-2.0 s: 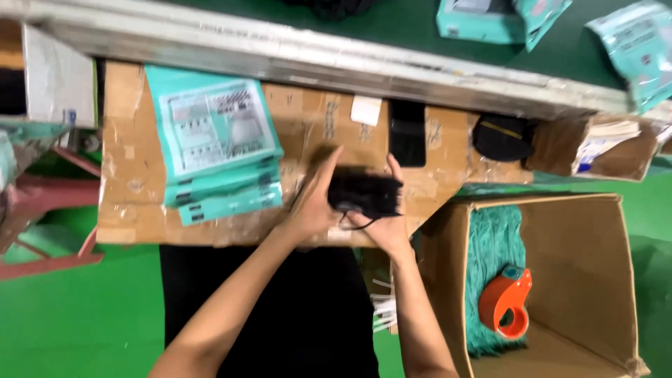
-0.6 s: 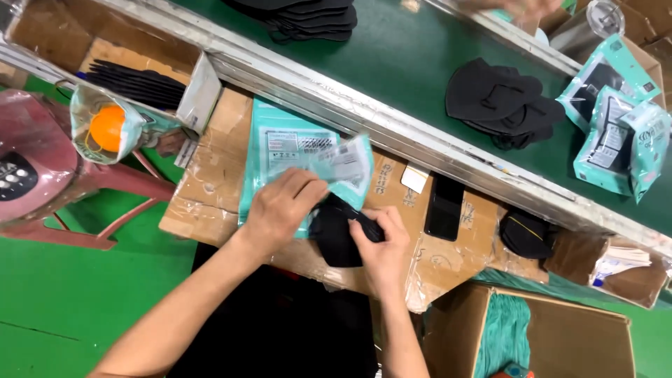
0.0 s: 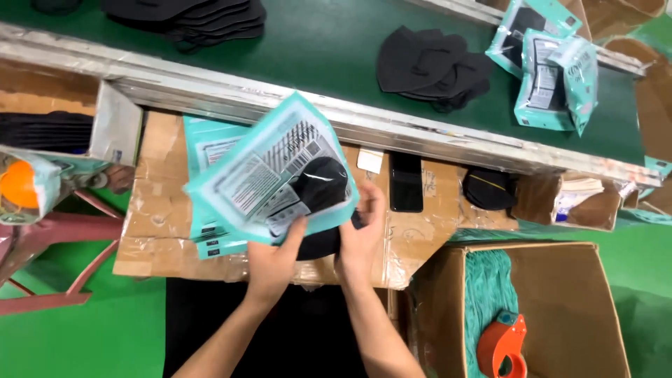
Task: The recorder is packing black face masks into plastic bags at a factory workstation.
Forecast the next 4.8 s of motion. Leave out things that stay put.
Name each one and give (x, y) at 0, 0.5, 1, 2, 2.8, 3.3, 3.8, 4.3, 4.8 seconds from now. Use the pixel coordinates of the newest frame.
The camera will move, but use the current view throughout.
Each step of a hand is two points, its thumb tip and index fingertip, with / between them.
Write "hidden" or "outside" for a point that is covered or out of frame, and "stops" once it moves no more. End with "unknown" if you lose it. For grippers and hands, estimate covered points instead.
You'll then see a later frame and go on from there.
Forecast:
stack of black face masks: (321, 205) (329, 165) (356, 223) hidden hidden hidden hidden hidden hidden
stack of black face masks: (433, 68) (433, 68) (433, 68) (433, 68) (392, 217) (368, 225) (370, 214) (376, 199) (301, 220)
teal plastic mask bag: (275, 173) (326, 155) (362, 217) (512, 151) (595, 145) stops
teal plastic mask bag: (215, 147) (215, 147) (215, 147) (215, 147) (215, 147) (215, 147) (215, 147) (232, 174) (239, 182)
left hand: (301, 220)/(293, 204) (352, 270)/(357, 253) (323, 218)/(321, 202) (428, 133)/(422, 92) (373, 243)/(370, 178) (348, 242)/(346, 211) (359, 232)/(341, 187) (260, 212)/(260, 204) (264, 209)/(268, 198)
right hand: (334, 204)/(346, 184) (359, 207)/(362, 199) (404, 211)/(413, 199) (530, 163)/(543, 168) (385, 229)/(399, 200) (357, 238)/(414, 189) (379, 236)/(384, 214) (401, 199)/(399, 184) (317, 207)/(317, 195)

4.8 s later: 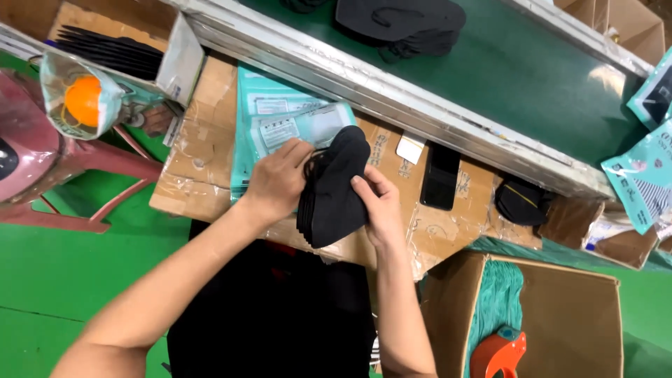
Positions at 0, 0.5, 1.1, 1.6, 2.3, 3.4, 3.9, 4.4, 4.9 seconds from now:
stack of black face masks: (336, 189) (379, 186) (407, 139) (394, 173) (369, 236) hidden hidden hidden hidden
stack of black face masks: (399, 25) (399, 25) (399, 25) (399, 25) (399, 25) (399, 25) (459, 204) (413, 222) (416, 206)
teal plastic mask bag: (299, 134) (386, 131) (391, 135) (377, 191) (397, 226) (582, 128) (664, 135) stops
left hand: (307, 169)/(314, 159) (345, 186)/(334, 165) (376, 208)/(380, 194) (402, 216)/(410, 193) (352, 191)/(354, 189) (429, 97)/(434, 36) (431, 193)/(456, 183) (394, 243)/(392, 173) (348, 198)/(358, 180)
right hand: (356, 179)/(357, 167) (392, 186)/(400, 178) (392, 193)/(391, 186) (401, 223)/(418, 209) (451, 202)/(450, 205) (568, 148)/(584, 148) (446, 204)/(484, 173) (390, 234)/(436, 197) (430, 217)/(440, 203)

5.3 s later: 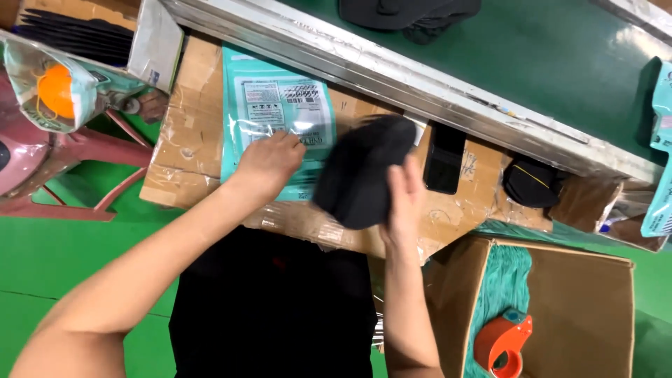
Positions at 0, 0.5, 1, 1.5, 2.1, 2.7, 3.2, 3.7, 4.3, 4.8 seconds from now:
stack of black face masks: (362, 173) (338, 196) (358, 187) (388, 136) (375, 205) (363, 245) hidden hidden hidden hidden
stack of black face masks: (410, 15) (410, 15) (410, 15) (410, 15) (410, 15) (410, 15) (410, 15) (483, 184) (405, 214) (400, 207)
teal plastic mask bag: (278, 110) (307, 139) (338, 115) (361, 125) (379, 194) (375, 231) (580, 104) outside stops
left hand: (291, 164)/(296, 157) (310, 154)/(311, 147) (329, 175)/(323, 151) (368, 200)/(363, 183) (362, 211)/(362, 195) (350, 215)/(351, 208) (424, 76)/(448, 9) (452, 170)/(466, 169) (389, 236)/(390, 170) (380, 216)/(381, 172)
right hand: (394, 169)/(396, 150) (353, 180)/(357, 172) (380, 172)/(396, 153) (381, 183)/(374, 181) (419, 197)/(436, 180) (423, 203)/(420, 204) (571, 145)/(603, 146) (468, 199)/(517, 160) (386, 227)/(441, 180) (399, 221)/(399, 201)

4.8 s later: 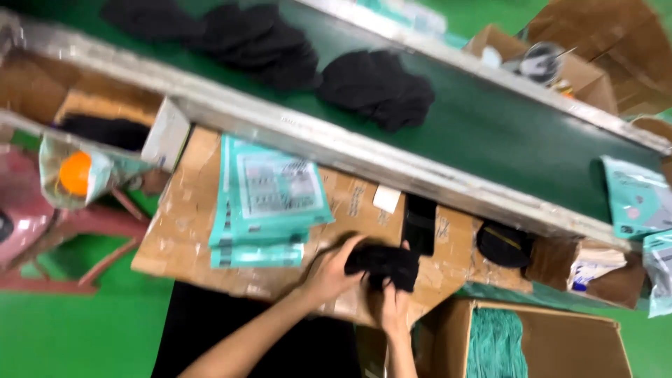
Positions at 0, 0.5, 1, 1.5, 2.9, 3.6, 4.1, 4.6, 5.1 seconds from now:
stack of black face masks: (382, 265) (385, 254) (326, 230) (319, 247) hidden (339, 279) (339, 279) hidden hidden
stack of black face masks: (257, 44) (257, 44) (257, 44) (257, 44) (257, 44) (257, 44) (257, 44) (257, 44) (410, 196)
teal plastic mask bag: (278, 187) (279, 188) (278, 180) (301, 202) (334, 245) (350, 267) (346, 269) (484, 158) (524, 167)
left hand: (366, 275)/(365, 234) (295, 229)/(300, 220) (294, 220)/(295, 211) (301, 211)/(294, 209) (338, 264)/(342, 237) (317, 249)/(318, 245) (338, 260)/(335, 250) (350, 153)/(346, 99) (422, 227)/(427, 224)
right hand: (384, 278)/(383, 260) (402, 270)/(403, 262) (352, 225)/(353, 225) (332, 239)/(342, 235) (363, 264)/(377, 250) (390, 248)/(390, 251) (368, 256)/(369, 255) (484, 191)/(514, 186) (429, 253)/(465, 217)

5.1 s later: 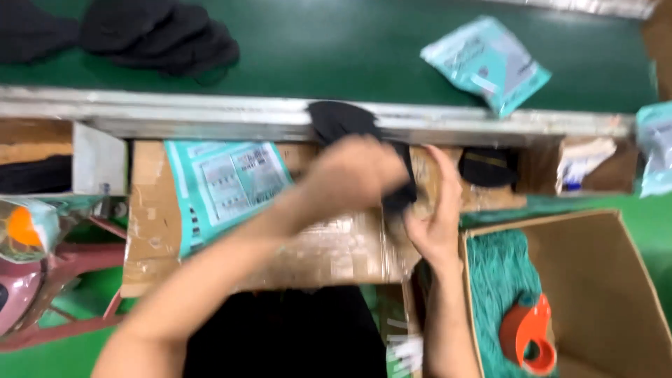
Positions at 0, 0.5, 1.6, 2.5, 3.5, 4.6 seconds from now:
stack of black face masks: (362, 147) (359, 230) (361, 196) (296, 236) (305, 174) (307, 273)
teal plastic mask bag: (231, 184) (231, 184) (241, 176) (252, 187) (283, 174) (315, 262)
left hand: (383, 176)/(387, 172) (357, 259)/(327, 193) (257, 217)/(258, 211) (259, 207)/(259, 197) (312, 238)/(316, 227) (274, 245)/(272, 238)
right hand: (395, 202)/(422, 155) (361, 246)/(386, 199) (385, 196)/(394, 184) (306, 222)/(314, 212) (328, 218)/(322, 217) (356, 226)/(358, 226)

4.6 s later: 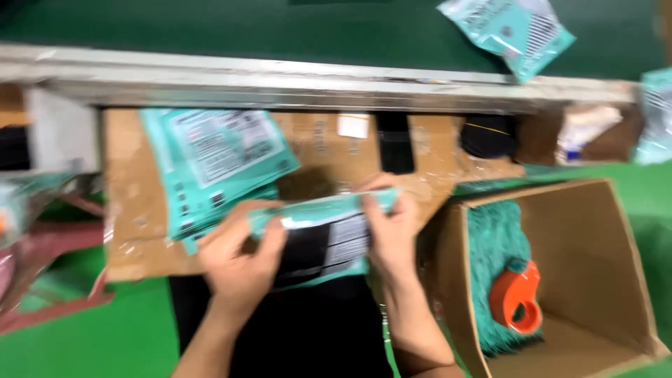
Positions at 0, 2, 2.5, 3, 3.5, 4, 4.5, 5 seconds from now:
stack of black face masks: hidden outside (263, 32) (361, 178) (363, 167) (329, 147) (289, 166) (277, 172)
teal plastic mask bag: (323, 236) outside stops
teal plastic mask bag: (229, 147) (229, 147) (229, 147) (229, 147) (229, 147) (209, 124) (146, 154) (132, 147)
left hand: (275, 219)/(273, 211) (161, 76)/outside (297, 50)/(305, 36) (362, 213)/(331, 143) (350, 189)/(331, 147) (247, 156)/(255, 151) (248, 154)/(249, 143) (239, 204)/(232, 201)
right hand: (362, 195)/(364, 195) outside (365, 94)/(371, 33) (363, 194)/(388, 142) (380, 176)/(383, 154) (359, 136)/(352, 126) (307, 142)/(310, 130) (295, 171)/(304, 154)

